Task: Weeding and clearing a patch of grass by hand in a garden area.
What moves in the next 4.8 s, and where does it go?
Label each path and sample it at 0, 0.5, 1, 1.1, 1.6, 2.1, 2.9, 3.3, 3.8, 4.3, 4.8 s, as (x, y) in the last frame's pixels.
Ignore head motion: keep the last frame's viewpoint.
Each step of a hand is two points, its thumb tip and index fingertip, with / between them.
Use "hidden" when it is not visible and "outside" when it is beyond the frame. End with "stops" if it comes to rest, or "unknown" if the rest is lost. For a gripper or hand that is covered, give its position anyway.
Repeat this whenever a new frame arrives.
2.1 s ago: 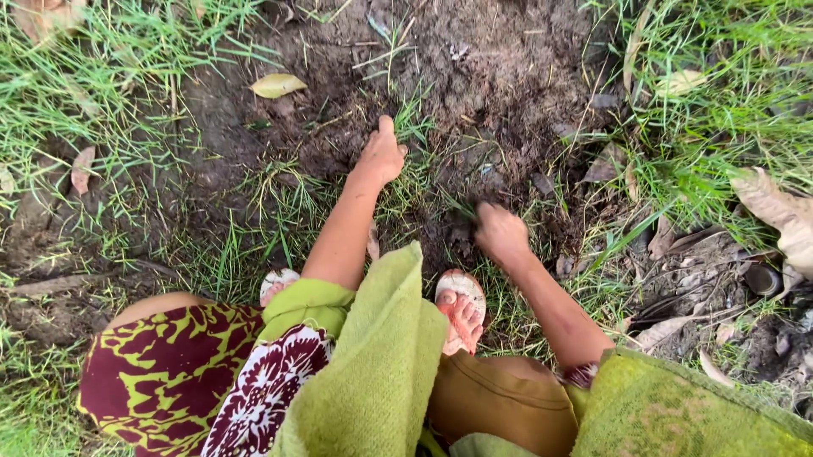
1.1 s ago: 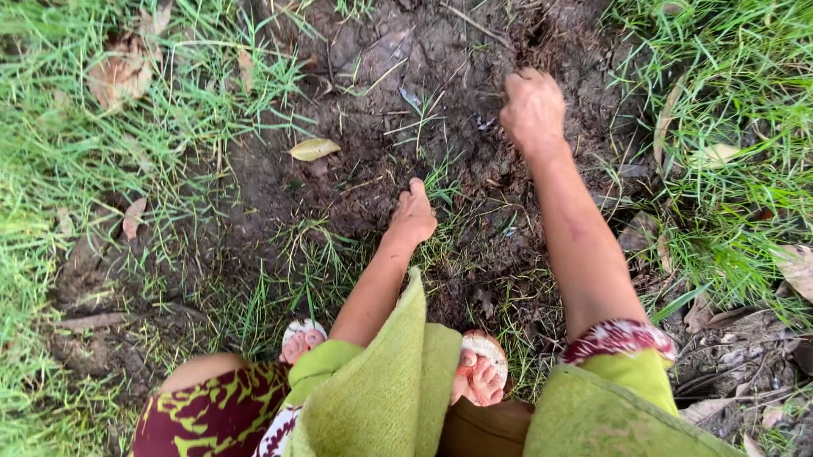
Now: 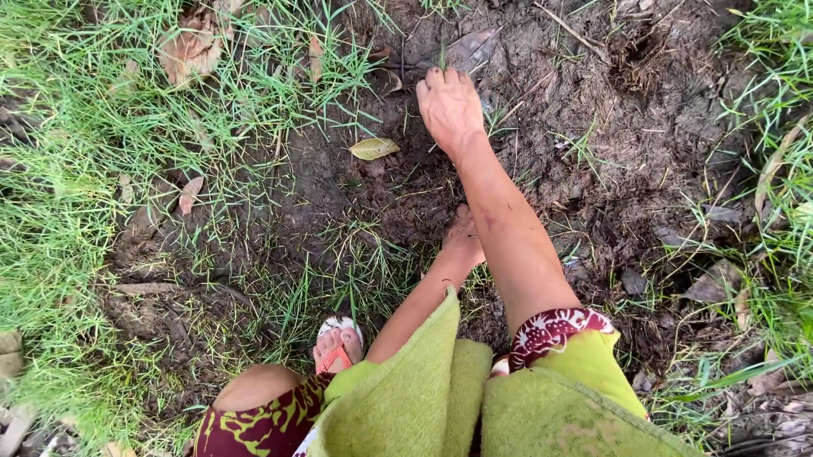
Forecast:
left hand: (506, 234)/(489, 206) (474, 218)/(464, 194) (484, 222)/(465, 182) (483, 222)/(466, 184) (483, 222)/(465, 185) (488, 226)/(469, 187) (589, 297)/(630, 287) (560, 285)/(611, 280) (570, 288)/(619, 286) (565, 283)/(614, 278) (569, 288)/(616, 279)
right hand: (434, 94)/(429, 81) (650, 209)/(649, 187) (685, 304)/(672, 306) (657, 336)/(646, 335) (727, 254)/(733, 239) (643, 354)/(631, 356) outside (744, 326)/(747, 330) (620, 390)/(618, 383) (775, 318)/(806, 297) (690, 413)/(689, 395)

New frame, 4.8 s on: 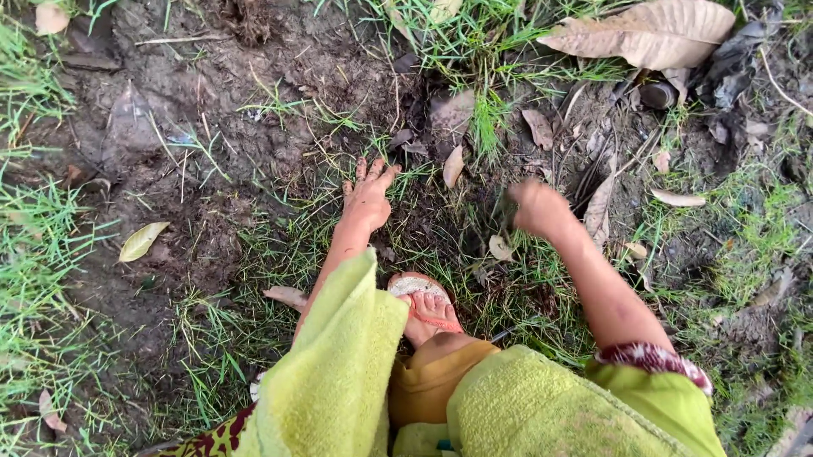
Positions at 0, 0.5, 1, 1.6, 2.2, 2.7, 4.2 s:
tuft of green grass: (488, 121) (488, 121) (488, 121) (457, 68) (478, 175) hidden hidden
left hand: (373, 205)/(397, 169) (393, 196)/(397, 166) (393, 201)/(397, 168) (388, 204)/(395, 169) (388, 203)/(398, 168) (406, 210)/(396, 164) (410, 210)/(398, 166)
right hand: (528, 203)/(519, 192) (524, 109)/(523, 113) (528, 312)/(536, 316) (479, 103)/(465, 100) (490, 218)/(484, 211) (561, 163)/(569, 148) (470, 39)/(467, 35)

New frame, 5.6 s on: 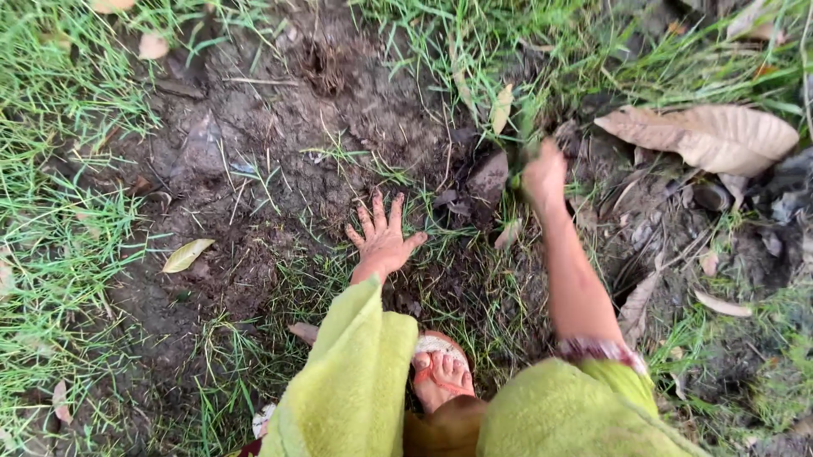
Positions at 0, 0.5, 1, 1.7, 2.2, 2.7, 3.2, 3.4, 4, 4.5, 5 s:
small yellow-green leaf: (502, 108) (515, 137) (523, 153) (520, 348) stops
small wisp of grass: hidden hidden hidden (406, 293) (392, 270) (391, 273) (391, 273) (391, 273) hidden hidden hidden
left hand: (426, 227)/(397, 190) (429, 226)/(399, 187) (425, 230)/(397, 189) (376, 282)/(385, 279) (360, 283)/(365, 268) (351, 294)/(358, 253) (361, 289)/(365, 247) (358, 278)/(357, 259) (440, 289)/(432, 259) (391, 255)/(399, 241) (374, 273)/(376, 233)
right hand: (542, 149)/(535, 149) (487, 78)/(488, 31) (507, 164)/(504, 171) (505, 271)/(500, 261) (548, 354)/(542, 347) (496, 254)/(471, 246) (533, 350)/(536, 340) (515, 305)/(515, 275) (529, 299)/(521, 292) (531, 190)/(533, 196) (592, 393)/(588, 386)

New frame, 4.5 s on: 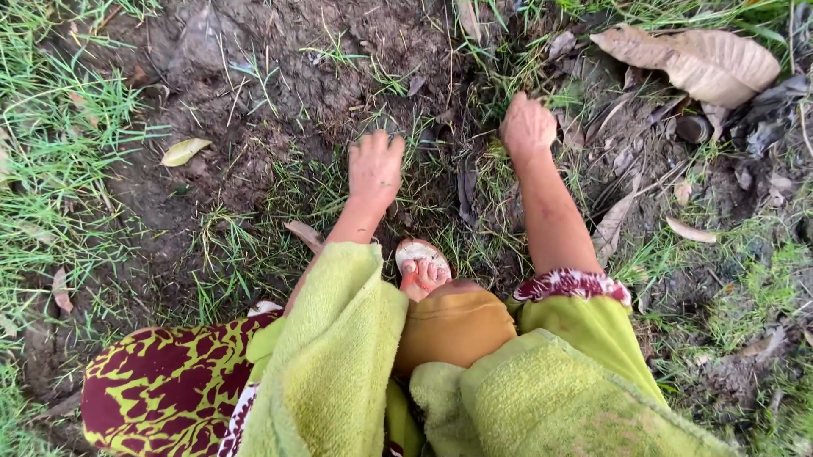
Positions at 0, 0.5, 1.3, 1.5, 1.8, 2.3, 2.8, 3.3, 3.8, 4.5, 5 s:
left hand: (385, 163)/(394, 150) (368, 182)/(373, 143) (450, 186)/(444, 150) (449, 170)/(443, 161) (431, 184)/(432, 187) (427, 182)/(428, 185) (433, 183)/(427, 187) (427, 180)/(425, 182) (431, 180)/(427, 181) (425, 171)/(435, 162) (383, 145)/(373, 128)
right hand: (522, 112)/(523, 120) (562, 312)/(559, 307) (520, 259)/(511, 249) (579, 188)/(568, 182) (570, 102)/(559, 97) (622, 112)/(623, 104) (548, 216)/(545, 204) (614, 117)/(625, 110) (564, 160)/(558, 144) (512, 192)/(512, 187) (457, 45)/(466, 20)

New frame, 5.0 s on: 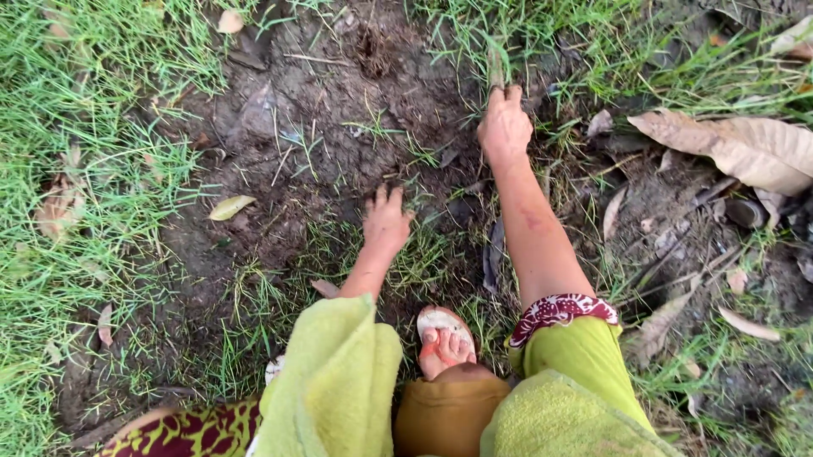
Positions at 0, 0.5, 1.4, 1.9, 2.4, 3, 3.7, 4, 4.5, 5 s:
muddy clump of grass: hidden hidden hidden (441, 153) (441, 153) (425, 153) (459, 181) (457, 237) hidden hidden
left hand: (409, 209)/(402, 191) (389, 219)/(404, 190) (441, 239)/(403, 188) (411, 236)/(403, 192) (407, 237)/(414, 233) (325, 171)/(319, 166) (359, 215)/(363, 199) (292, 239)/(268, 207) (286, 182)/(270, 151) (323, 244)/(329, 229)
right hand: (487, 119)/(496, 97) (498, 93)/(506, 93) (462, 56)/(461, 43) (481, 209)/(480, 198) (505, 234)/(491, 222) (432, 182)/(430, 142) (472, 187)/(468, 186) (470, 246)/(463, 240) (397, 260)/(393, 261) (433, 175)/(438, 181)

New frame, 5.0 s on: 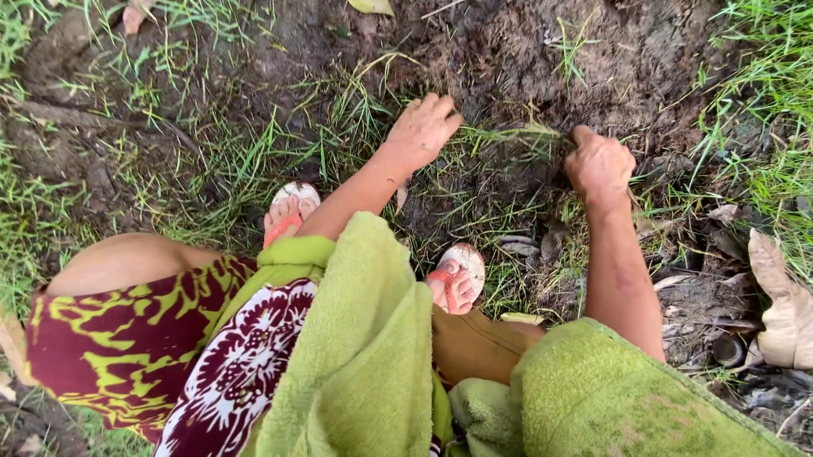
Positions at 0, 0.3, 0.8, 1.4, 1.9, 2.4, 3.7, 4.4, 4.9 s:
bunch of grass stems: (527, 135) (541, 95) (475, 109) (489, 169) (541, 146) hidden hidden hidden hidden
handful of grass and weeds: hidden hidden hidden hidden (414, 105) (401, 83) (371, 132) hidden hidden
left hand: (435, 125)/(451, 115) (453, 135)/(458, 133) (435, 146)/(433, 149) (395, 145)/(392, 133) (414, 140)/(404, 146) (383, 84)/(374, 77) (357, 113)/(358, 61) (483, 163)/(502, 131) (523, 212)/(540, 211)
right hand: (585, 148)/(581, 156) (579, 138)/(572, 143) (488, 166)/(490, 139) (516, 184)/(505, 178) (551, 181)/(560, 145) (467, 153)/(461, 152) (489, 209)/(475, 189) (598, 270)/(631, 259) (519, 320)/(530, 311)

